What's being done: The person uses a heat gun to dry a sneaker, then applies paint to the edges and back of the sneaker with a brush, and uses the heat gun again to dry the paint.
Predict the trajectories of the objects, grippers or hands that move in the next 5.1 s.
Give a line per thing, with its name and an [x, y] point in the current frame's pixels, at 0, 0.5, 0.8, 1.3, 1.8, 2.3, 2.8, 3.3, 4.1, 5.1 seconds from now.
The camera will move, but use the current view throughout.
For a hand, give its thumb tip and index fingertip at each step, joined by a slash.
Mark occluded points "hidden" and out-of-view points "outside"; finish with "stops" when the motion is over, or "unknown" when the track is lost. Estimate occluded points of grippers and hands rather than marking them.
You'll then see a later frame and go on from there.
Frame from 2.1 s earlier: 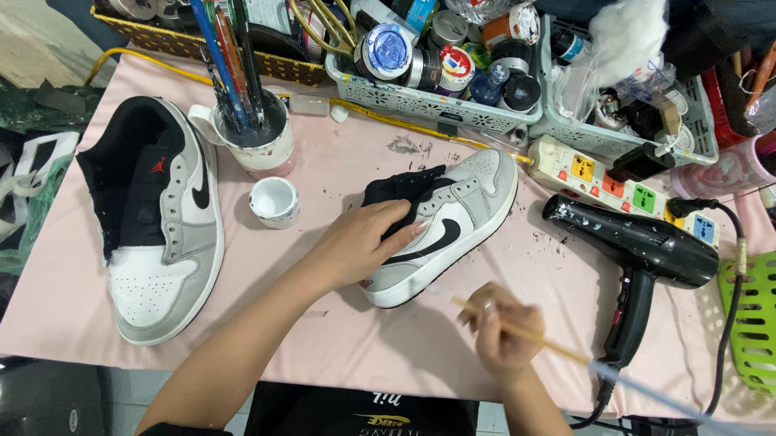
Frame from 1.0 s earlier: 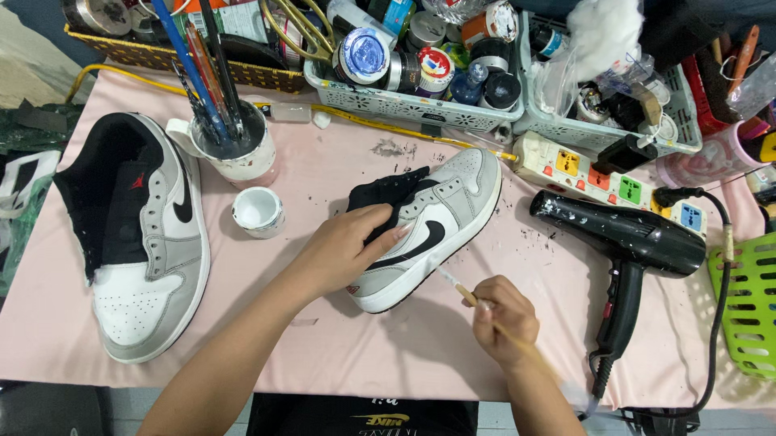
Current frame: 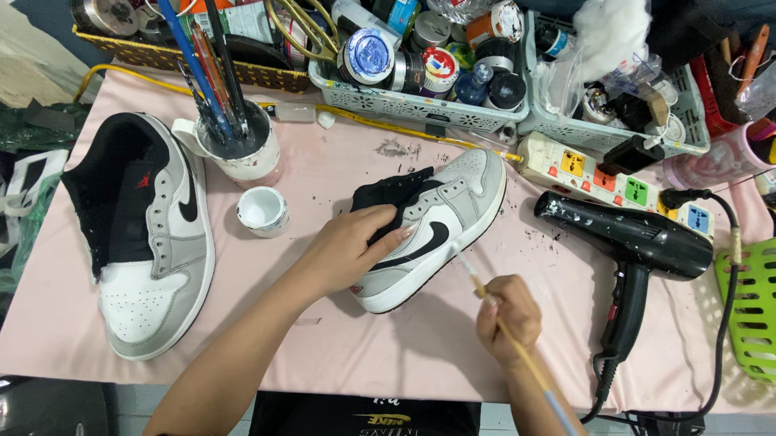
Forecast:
grey and white sneaker with black swoosh: [432, 230] [432, 234] [431, 235] [433, 241] [431, 243] [433, 247] [434, 251] [434, 253] [435, 251] [430, 242]
long paintbrush with wooden and light blue handle: [521, 352] [565, 340] [500, 380] [574, 377] [537, 411] [485, 432] [533, 419] [563, 416] [563, 420] [635, 374]
right hand: [492, 290]/[487, 307] [525, 292]/[537, 301] [470, 325]/[475, 339] [512, 313]/[523, 322] [451, 344]/[461, 351] [442, 358]/[454, 371] [479, 337]/[490, 351] [488, 334]/[498, 345] [504, 340]/[518, 352] [605, 318]/[602, 324]

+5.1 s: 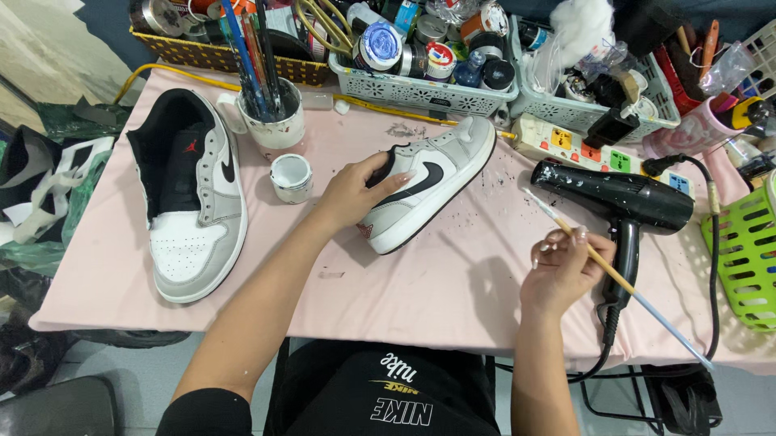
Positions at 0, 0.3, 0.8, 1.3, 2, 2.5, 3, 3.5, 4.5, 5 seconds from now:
grey and white sneaker with black swoosh: [430, 182] [425, 181] [460, 164] [464, 204] [487, 223] [454, 220] [451, 220] [443, 228] [438, 203] [438, 203]
long paintbrush with wooden and light blue handle: [612, 274] [600, 263] [656, 305] [607, 344] [586, 239] [538, 201] [498, 203] [488, 200] [568, 133] [579, 144]
small white paint jar: [291, 178] [291, 178] [291, 178] [291, 178] [291, 178] [291, 178] [291, 178] [291, 178] [353, 143] [413, 120]
left hand: [406, 178]/[392, 177] [396, 170]/[396, 176] [448, 190]/[424, 154] [534, 250]/[531, 241] [563, 304]/[542, 249] [431, 231]/[447, 203] [405, 158]/[408, 131] [403, 174]/[409, 159] [357, 169]/[326, 108] [413, 143]/[401, 87]
right hand: [582, 230]/[581, 238] [578, 231]/[577, 235] [660, 268]/[647, 250] [556, 267]/[607, 277] [581, 175]/[582, 186] [487, 166]/[511, 160] [475, 147]/[485, 151] [501, 152]/[484, 167] [567, 83]/[565, 85] [527, 128]/[531, 126]

